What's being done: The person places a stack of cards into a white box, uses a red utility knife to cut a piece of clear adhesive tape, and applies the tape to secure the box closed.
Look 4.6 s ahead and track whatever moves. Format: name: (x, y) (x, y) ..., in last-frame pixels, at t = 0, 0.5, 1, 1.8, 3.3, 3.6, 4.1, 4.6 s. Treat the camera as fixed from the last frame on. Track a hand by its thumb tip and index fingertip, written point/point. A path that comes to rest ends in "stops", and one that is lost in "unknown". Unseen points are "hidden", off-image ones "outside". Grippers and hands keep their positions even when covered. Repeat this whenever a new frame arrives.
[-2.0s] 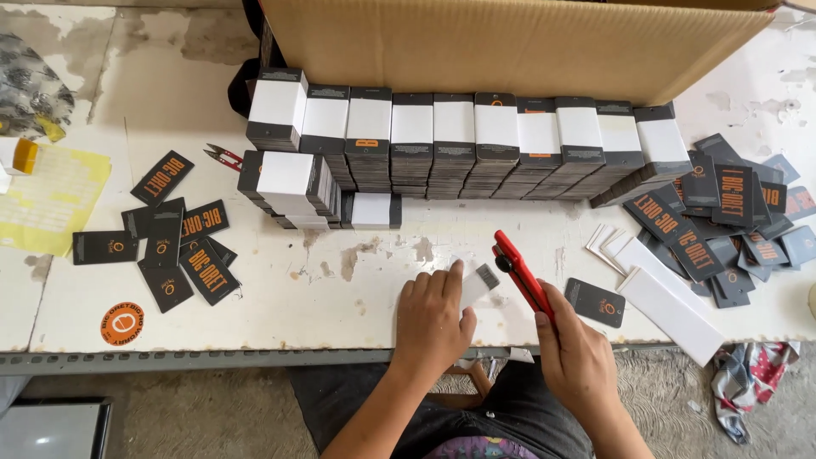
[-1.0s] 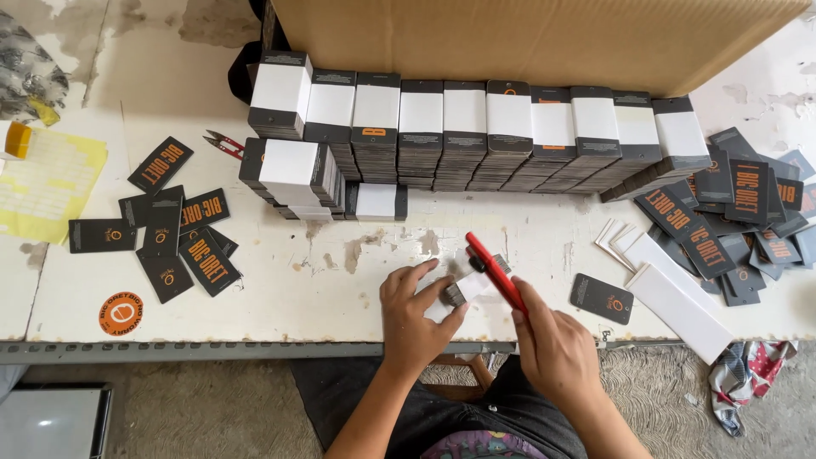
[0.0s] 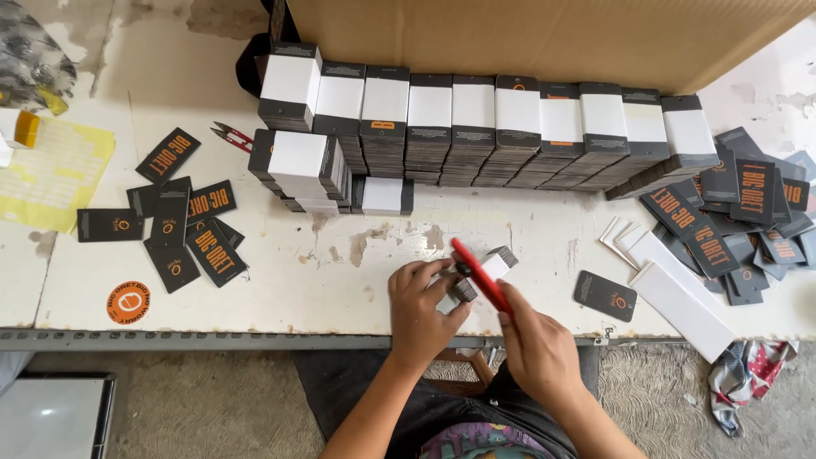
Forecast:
red utility knife: (482, 277) (531, 259) (512, 244) (484, 254) (498, 249) (499, 253) (511, 252) (524, 259)
card bundle with white paper band: (482, 275) (492, 262) (493, 260) (489, 262) (478, 281) stops
left hand: (468, 297)/(459, 277) (495, 277)/(481, 253) (495, 273)/(482, 245) (494, 279)/(478, 276) (487, 293)/(473, 266) (479, 295)/(471, 258) (461, 280)/(471, 266) (473, 296)/(467, 266)
right hand: (504, 320)/(503, 285) (552, 308)/(558, 275) (537, 289)/(539, 253) (508, 301)/(512, 260) (518, 293)/(524, 260) (518, 296)/(523, 263) (526, 295)/(531, 265) (539, 304)/(543, 273)

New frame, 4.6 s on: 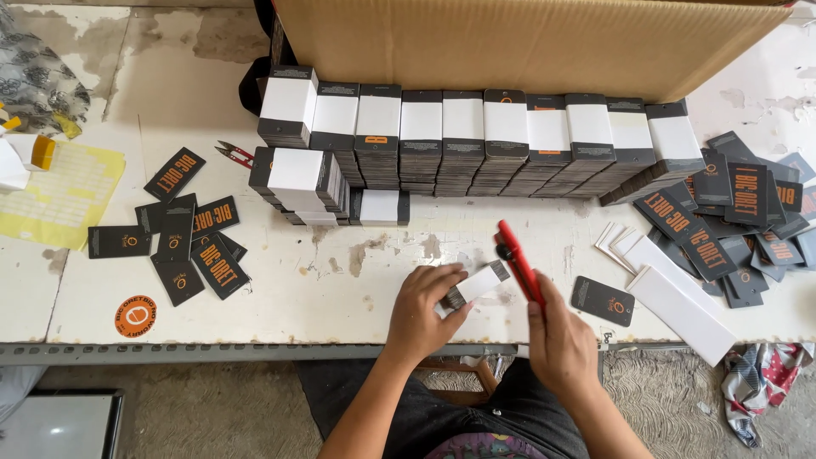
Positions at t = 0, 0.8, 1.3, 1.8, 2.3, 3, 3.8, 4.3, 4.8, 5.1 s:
red utility knife: (522, 265) (531, 252) (543, 248) stops
card bundle with white paper band: (476, 286) (476, 284) (469, 307) (402, 318) (373, 202) stops
left hand: (471, 302)/(464, 273) (472, 307)/(466, 271) (432, 320)/(450, 284) (394, 317)/(396, 288) (348, 259)/(327, 227) (340, 216)/(287, 184) (334, 217)/(290, 186) (338, 210)/(267, 175) (340, 213)/(280, 183) (336, 216)/(284, 188)
right hand: (536, 308)/(539, 278) (550, 286)/(551, 256) (463, 336)/(468, 287) (400, 342)/(399, 298) (380, 222)/(387, 193) (393, 220)/(394, 197) (391, 219)/(394, 197) (393, 217)/(396, 194) (394, 214)/(397, 192) (399, 220)/(413, 186)

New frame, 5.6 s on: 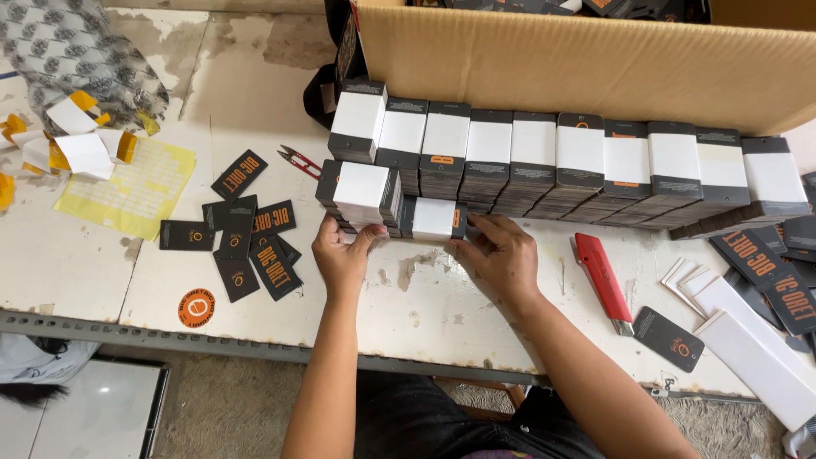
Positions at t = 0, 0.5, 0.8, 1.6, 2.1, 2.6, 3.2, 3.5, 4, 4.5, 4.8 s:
small stack of black and orange cards: hidden hidden hidden hidden hidden (809, 274) outside (709, 400) (570, 382) (568, 347) (522, 309)
left hand: (385, 227)/(351, 209) (384, 227)/(352, 209) (387, 227)/(338, 195) (381, 228)/(341, 199) (325, 223)/(342, 215) (317, 235)/(329, 200) (317, 238)/(325, 203) (426, 291)/(413, 268) (537, 340)/(573, 345) (544, 333)/(565, 299) (509, 279)/(549, 279)
right hand: (456, 241)/(469, 217) (452, 243)/(469, 217) (455, 242)/(471, 218) (453, 247)/(471, 220) (538, 401)/(538, 394) (770, 266)/(811, 239) outside (709, 384)/(704, 393) outside/(550, 437) outside/(570, 380) (736, 324)/(774, 290)

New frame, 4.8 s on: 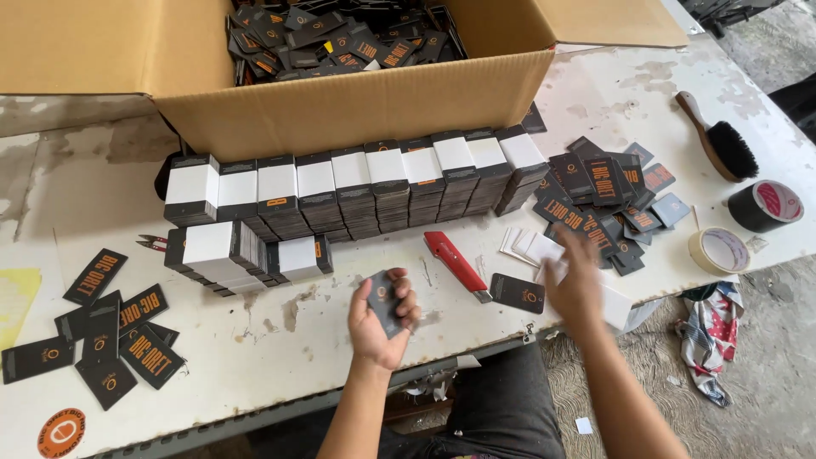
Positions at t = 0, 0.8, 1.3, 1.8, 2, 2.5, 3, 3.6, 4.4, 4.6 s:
small stack of black and orange cards: (385, 303) (410, 320) (406, 316) (400, 314) (399, 313) (420, 329) (436, 325) (420, 309) (430, 313) (427, 310)
left hand: (366, 282)/(399, 271) (398, 283)/(437, 289) (418, 303)/(416, 294) (405, 295)/(417, 274) (386, 289)/(421, 280) (411, 301)/(435, 315) (447, 330)/(451, 311) (426, 307)/(434, 295) (435, 319)/(443, 294) (431, 316)/(439, 293)
right hand: (549, 261)/(556, 226) (442, 303)/(438, 318) (437, 310)/(444, 275) (455, 302)/(446, 284) (447, 307)/(445, 295) (409, 376)/(429, 333) (429, 355)/(444, 332) (534, 221)/(540, 216) (455, 327)/(454, 310) (437, 327)/(437, 310)

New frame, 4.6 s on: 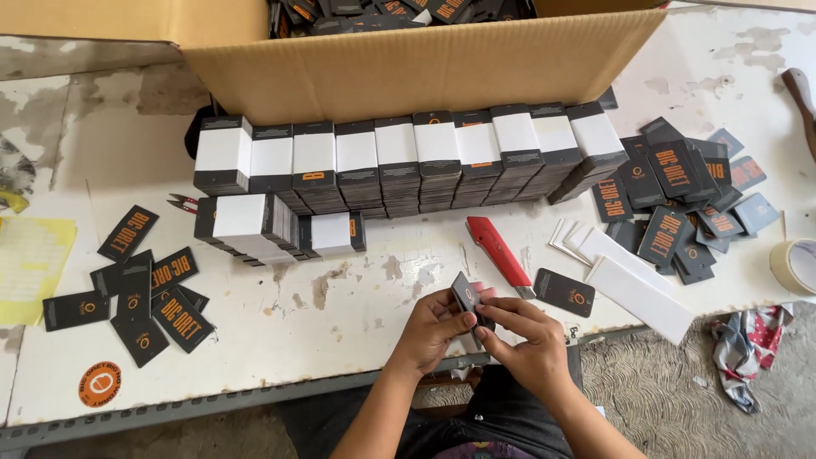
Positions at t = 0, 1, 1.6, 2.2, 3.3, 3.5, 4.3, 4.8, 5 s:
left hand: (474, 316)/(482, 288) (486, 315)/(486, 290) (480, 318)/(485, 295) (474, 314)/(478, 289) (478, 319)/(484, 285) (484, 325)/(489, 294) (483, 327)/(488, 301) stops
right hand: (479, 328)/(481, 309) (551, 255)/(576, 239) (649, 214)/(672, 193) (597, 257)/(607, 241) (481, 317)/(483, 304) (476, 344)/(482, 319) (597, 225)/(607, 215) (608, 241)/(611, 240) (516, 322)/(526, 319)

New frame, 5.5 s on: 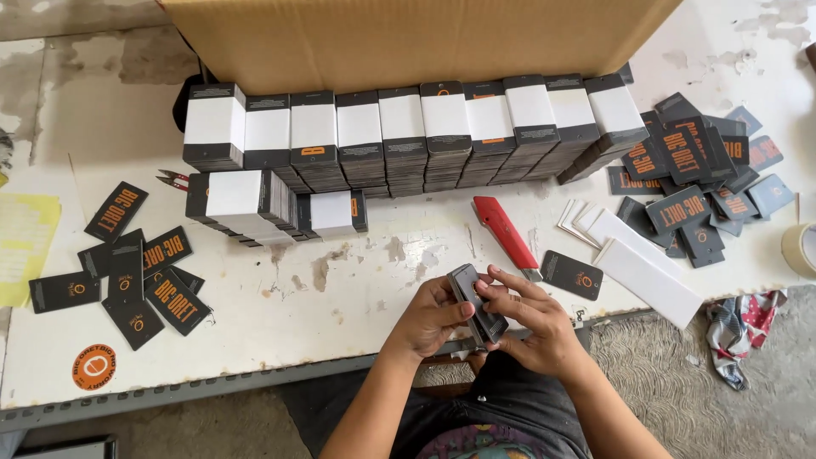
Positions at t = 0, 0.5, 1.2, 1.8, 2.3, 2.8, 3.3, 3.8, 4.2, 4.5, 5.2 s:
left hand: (472, 307)/(483, 284) (479, 307)/(490, 276) (483, 308)/(489, 282) (497, 331)/(499, 297) (493, 322)/(493, 286) (482, 308)/(489, 283) (489, 312)/(493, 293) (494, 318)/(496, 297) (489, 323)/(494, 297) (488, 320)/(498, 293) (485, 308)/(495, 285)
right hand: (491, 343)/(484, 303) (490, 343)/(485, 292) (490, 348)/(487, 301) (483, 341)/(503, 319) (632, 176)/(651, 163) (687, 222)/(673, 207) (482, 279)/(485, 245) (489, 286)/(493, 293) (471, 352)/(495, 315) (544, 324)/(546, 285) (652, 226)/(649, 196)

